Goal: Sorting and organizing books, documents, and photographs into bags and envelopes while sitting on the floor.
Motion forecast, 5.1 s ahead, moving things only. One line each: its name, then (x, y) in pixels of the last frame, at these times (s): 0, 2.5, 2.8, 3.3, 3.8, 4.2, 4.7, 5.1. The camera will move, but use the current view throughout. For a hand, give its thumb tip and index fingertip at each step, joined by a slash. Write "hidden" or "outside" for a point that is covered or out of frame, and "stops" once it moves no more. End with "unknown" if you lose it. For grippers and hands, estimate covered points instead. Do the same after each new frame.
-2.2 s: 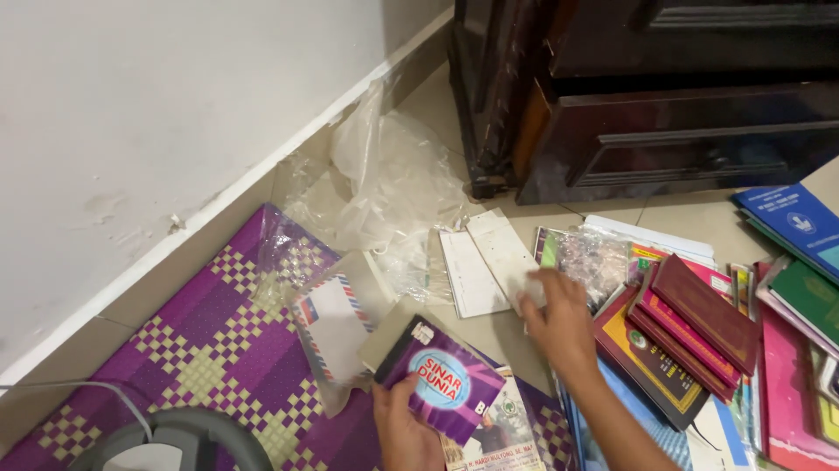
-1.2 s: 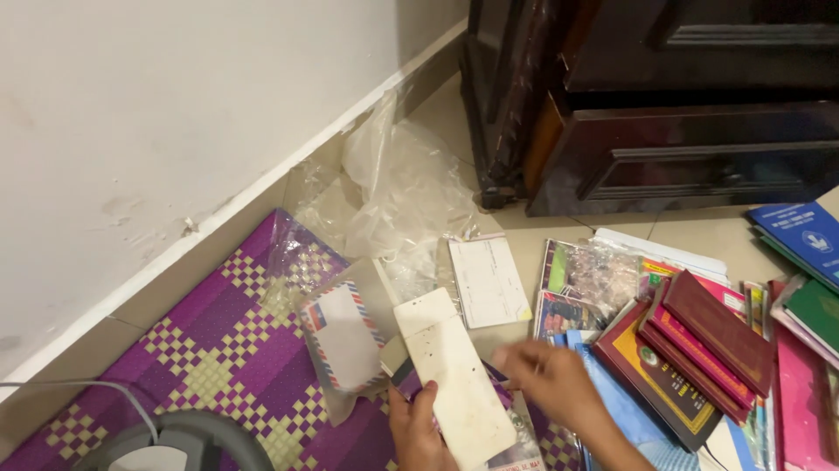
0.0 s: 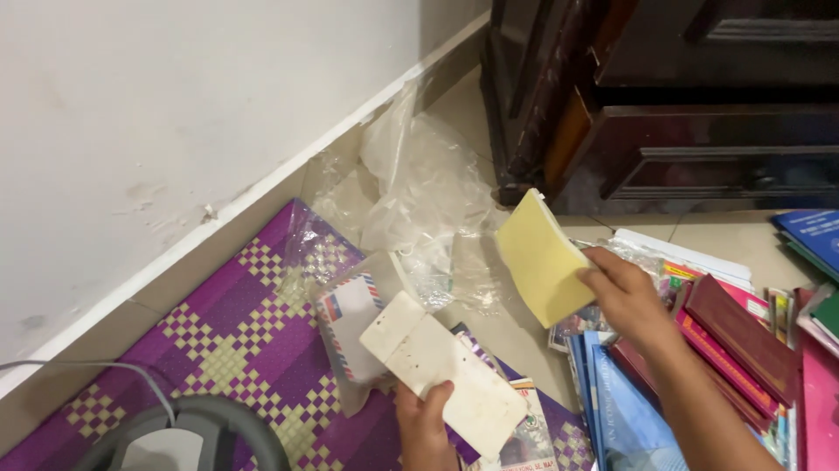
long cream paper booklet: (440, 374) hidden (582, 385) (590, 441) (783, 390) outside outside outside
white receipt pad with yellow back: (545, 259) hidden (630, 466) outside outside outside outside outside
stack of small maroon and red books: (728, 351) (728, 351) (728, 351) (728, 351) (728, 351) (723, 369) (744, 366) (737, 367)
left hand: (446, 387)/(431, 351) (496, 379)/(500, 361) (490, 394)/(499, 377) outside/(545, 455) (600, 445)/(590, 426) (645, 401)/(637, 397) (716, 408)/(689, 383) (686, 410)/(669, 391)

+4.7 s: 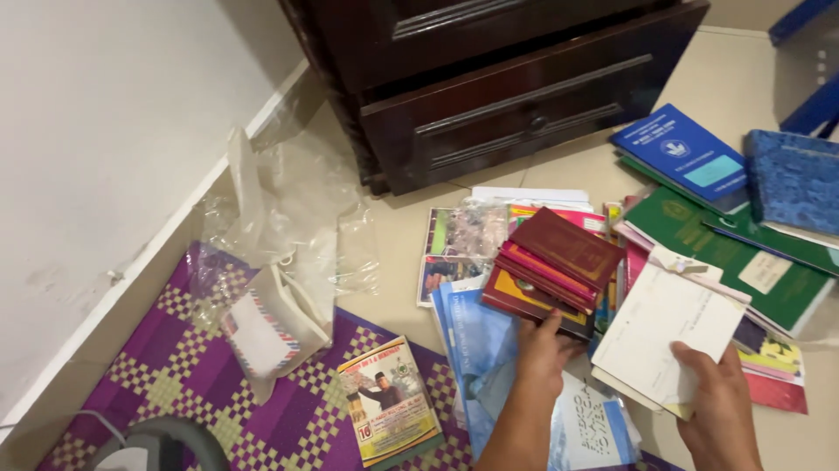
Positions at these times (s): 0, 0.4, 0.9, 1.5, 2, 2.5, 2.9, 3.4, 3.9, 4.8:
long cream paper booklet: (682, 263) (664, 267) (648, 273) (653, 272) (609, 272) (508, 334) hidden hidden hidden hidden
white receipt pad with yellow back: (669, 335) (654, 338) (640, 341) (644, 342) (619, 347) (549, 379) (565, 451) stops
large clear plastic bag of photographs: (465, 246) (465, 246) (460, 240) (460, 238) (448, 252) (429, 184) (505, 358) (504, 392) (412, 421) outside
left hand: (555, 310)/(544, 296) (536, 318)/(529, 307) (470, 254)/(465, 244) (428, 240)/(421, 220) (388, 213)/(395, 191) (264, 158)/(292, 114) (76, 316)/(228, 216) outside/(262, 444) outside outside/(370, 468)
right hand: (678, 349)/(687, 324) (665, 352)/(674, 328) (654, 353)/(664, 334) (656, 355)/(668, 334) (637, 357)/(643, 328) (562, 392)/(574, 352) (548, 414)/(632, 295) (598, 440)/(584, 388) (577, 470)/(567, 434) (738, 463)/(732, 458)

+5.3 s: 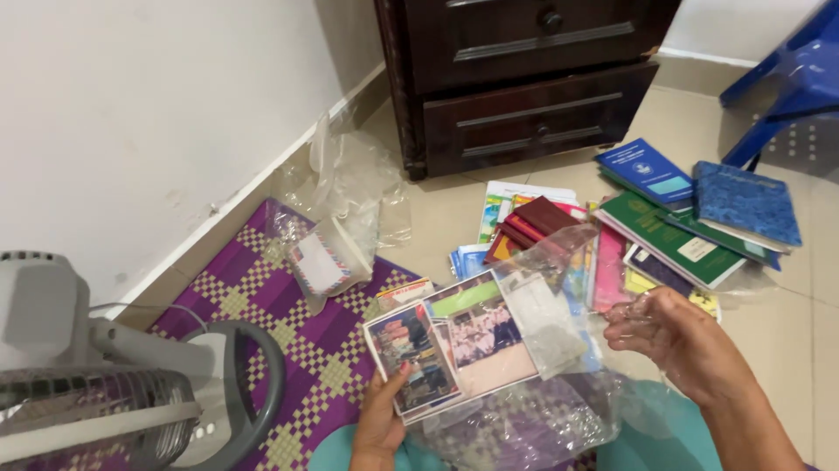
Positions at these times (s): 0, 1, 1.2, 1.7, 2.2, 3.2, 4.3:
large clear plastic bag of photographs: (475, 345) (490, 369) (494, 378) (495, 374) (505, 391) (515, 396) (523, 412)
left hand: (405, 368)/(405, 352) (418, 374)/(421, 358) (425, 377)/(427, 362) (418, 368)/(421, 352) (416, 366)/(444, 362) (412, 362)/(433, 356) (426, 366)/(447, 369)
right hand: (652, 309)/(643, 312) (630, 360)/(617, 349) (588, 393)/(575, 355) (583, 444)/(558, 390) (561, 395)/(559, 381) (567, 403)/(563, 394) (534, 451)/(533, 426)

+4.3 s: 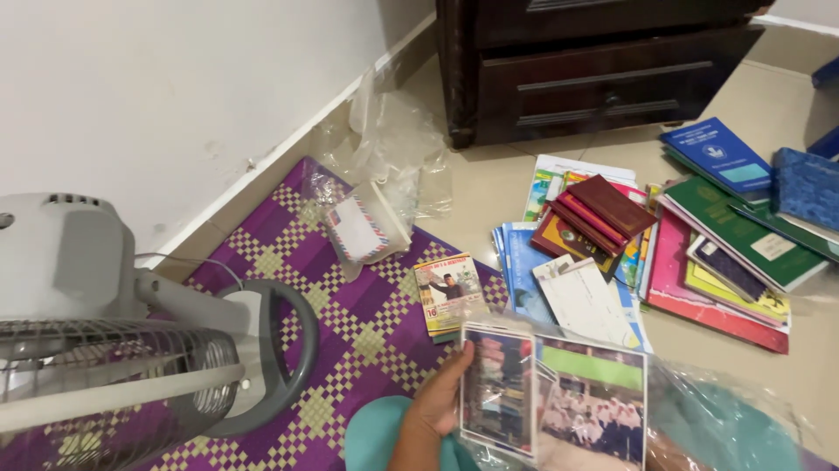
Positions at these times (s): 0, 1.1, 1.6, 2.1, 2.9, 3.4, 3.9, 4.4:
large clear plastic bag of photographs: (566, 399) hidden hidden (493, 341) (507, 339) stops
small frosted bag of passport photos: hidden (752, 305) (802, 350) (740, 356) (630, 353) (621, 373) (625, 388) (620, 406)
right hand: (568, 438)/(567, 413) (765, 321)/(751, 308) (812, 349)/(837, 337) (733, 382)/(794, 368) (666, 379)/(696, 366) (683, 340)/(682, 330) (732, 341)/(732, 338) (705, 362)/(704, 354)

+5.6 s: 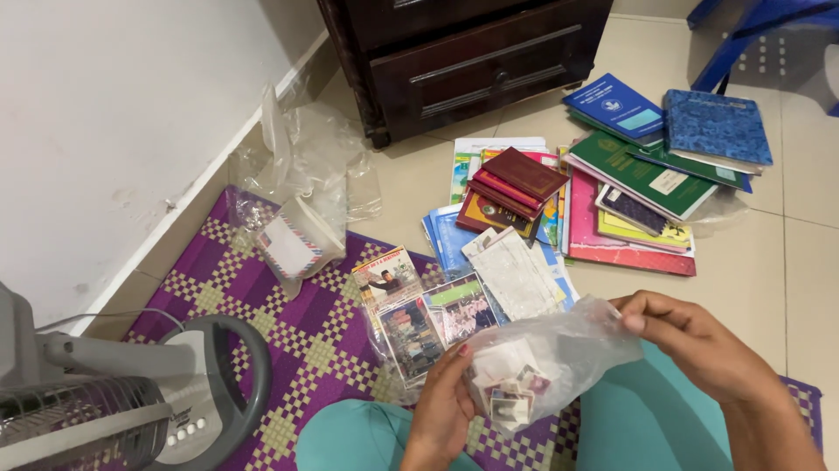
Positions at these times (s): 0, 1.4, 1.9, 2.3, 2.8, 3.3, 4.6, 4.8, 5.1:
small frosted bag of passport photos: (540, 366) (537, 361) (532, 365) (543, 362) (536, 382) (524, 360) (519, 377) (525, 401) (567, 333)
left hand: (462, 351)/(483, 340) (464, 349)/(484, 331) (479, 352)/(491, 335) (483, 356)/(488, 343) (493, 357)/(499, 346) (506, 367)/(514, 344) (483, 357)/(514, 360) (495, 362)/(515, 366) (460, 324)/(465, 316)
right hand: (627, 325)/(626, 334) (577, 335)/(565, 325) (571, 350)/(561, 328) (592, 334)/(583, 313) (570, 378)/(549, 357) (526, 347)/(531, 337) (514, 362)/(502, 320) (521, 400)/(507, 354) (568, 325)/(566, 314)

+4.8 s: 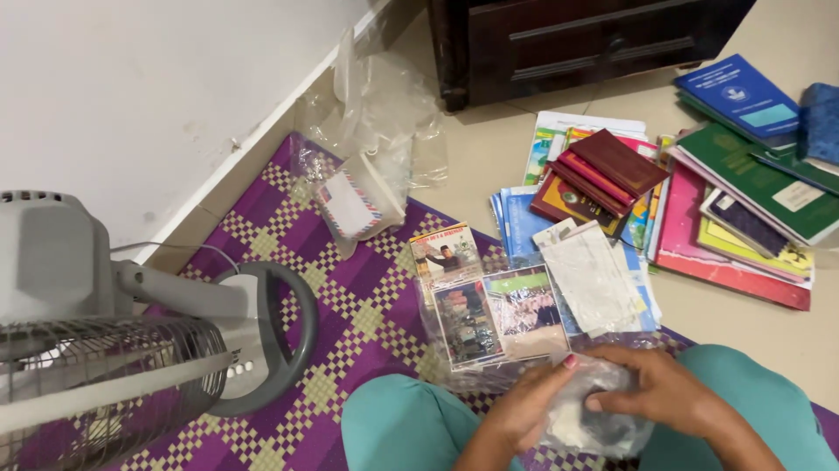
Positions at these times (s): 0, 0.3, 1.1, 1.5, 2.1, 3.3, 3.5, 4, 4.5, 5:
large clear plastic bag of photographs: (501, 318) (501, 318) (501, 318) (518, 300) (531, 278) (472, 350) (499, 380) (510, 387) (525, 407) (522, 364)
small frosted bag of passport photos: (593, 408) (648, 342) (743, 289) (728, 289) (661, 308) (806, 293) (769, 301) (793, 322) (765, 320) (756, 323)
left hand: (565, 361)/(582, 367) (529, 313)/(532, 305) (661, 331)/(667, 332) (637, 311)/(634, 316) (638, 291)/(645, 292) (378, 447)/(378, 394) (374, 449)/(383, 414) (464, 443)/(466, 432) outside (484, 296)/(484, 296)
right hand: (589, 406)/(577, 353) (652, 334)/(649, 320) (759, 293)/(775, 286) (742, 290)/(758, 279) (661, 306)/(660, 282) (834, 294)/outside (793, 298)/(798, 273) (821, 325)/(828, 296) (790, 319)/(799, 288) (780, 320)/(786, 298)

